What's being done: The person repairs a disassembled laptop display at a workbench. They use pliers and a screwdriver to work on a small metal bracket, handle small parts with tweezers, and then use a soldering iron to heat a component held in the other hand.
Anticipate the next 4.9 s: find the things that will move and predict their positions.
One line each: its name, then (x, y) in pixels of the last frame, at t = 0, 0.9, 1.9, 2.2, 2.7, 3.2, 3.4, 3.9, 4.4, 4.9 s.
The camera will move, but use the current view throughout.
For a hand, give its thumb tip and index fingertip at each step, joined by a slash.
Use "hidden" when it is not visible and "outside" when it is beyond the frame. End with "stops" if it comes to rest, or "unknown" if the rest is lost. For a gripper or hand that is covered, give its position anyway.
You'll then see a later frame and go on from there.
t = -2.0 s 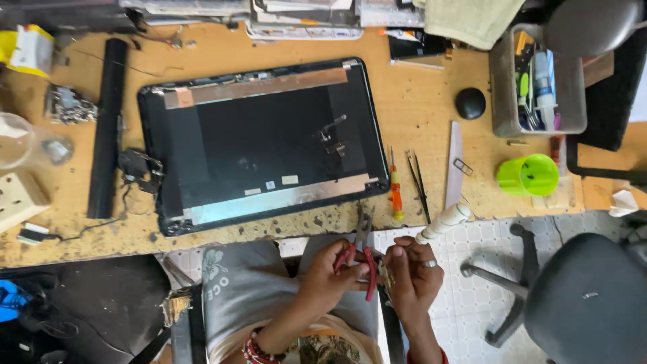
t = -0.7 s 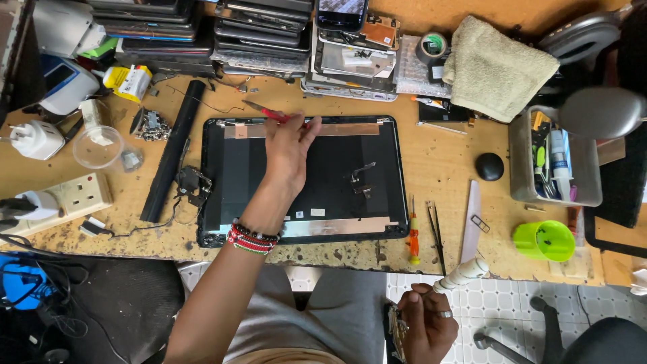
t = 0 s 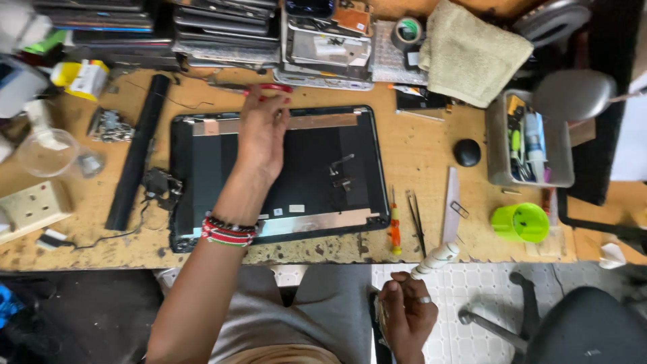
white-handled screwdriver: (435, 261) (478, 208) stops
blue and grey soldering iron: hidden hidden outside outside outside outside outside outside (287, 262) (377, 269)
left hand: (283, 102)/(263, 79) (299, 228)/(296, 219) (292, 258)/(295, 245) (266, 301)/(270, 293) (237, 293)/(249, 283) (229, 275)/(240, 271) (236, 271)/(244, 268) (249, 273)/(252, 268) outside (148, 183)/(162, 168)
right hand: (394, 283)/(391, 279) (475, 246)/(482, 240) (344, 253)/(341, 234) (170, 308)/(142, 287) outside outside outside outside (291, 312)/(285, 310) (358, 309)/(364, 305)

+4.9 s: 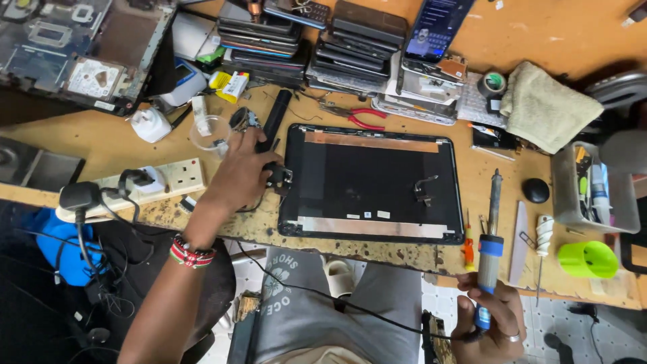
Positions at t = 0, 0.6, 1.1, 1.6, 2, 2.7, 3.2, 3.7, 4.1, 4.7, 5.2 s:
blue and grey soldering iron: (489, 263) (499, 265) (544, 289) (588, 251) (599, 255) (621, 271) (614, 267) (597, 261) (594, 256) (513, 256) (511, 260)
small black plastic piece: (273, 173) (267, 161) (375, 229) (399, 228) (387, 198) (377, 190) (377, 190) (380, 189) (400, 199) (405, 205) (407, 207)
left hand: (268, 173)/(280, 163) (271, 164)/(276, 157) (383, 240)/(379, 231) (407, 234)/(413, 236) (415, 217)/(410, 206) (416, 313)/(423, 311) (411, 299)/(430, 292) (386, 204)/(397, 185) (403, 203)/(407, 197) (406, 209)/(406, 202) (406, 211)/(407, 204)
right hand: (467, 297)/(473, 295) (495, 299)/(498, 288) (533, 305)/(551, 312) (599, 269)/(614, 267) (613, 274)/(624, 270) (638, 298)/outside (634, 291)/(634, 277) (606, 273)/(613, 278) (590, 266)/(609, 269) (517, 261)/(526, 259) (514, 264)/(525, 267)

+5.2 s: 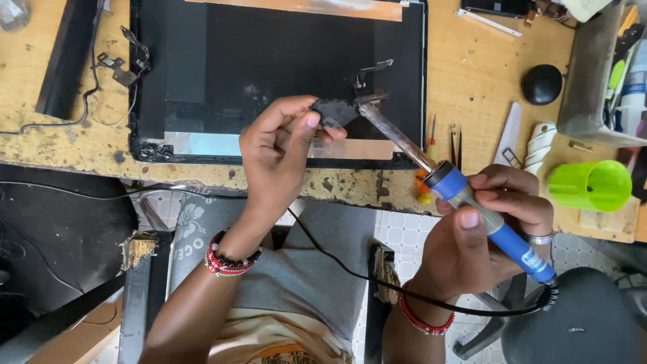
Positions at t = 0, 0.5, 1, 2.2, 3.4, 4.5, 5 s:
left hand: (314, 117)/(318, 105) (310, 118)/(313, 108) (313, 119)/(315, 111) (311, 121)/(314, 114) stops
right hand: (468, 208)/(489, 209) (462, 215)/(482, 208) (462, 216)/(481, 209) (461, 221)/(479, 211) (467, 214)/(484, 206) (472, 212)/(485, 202) (472, 210)/(483, 206)

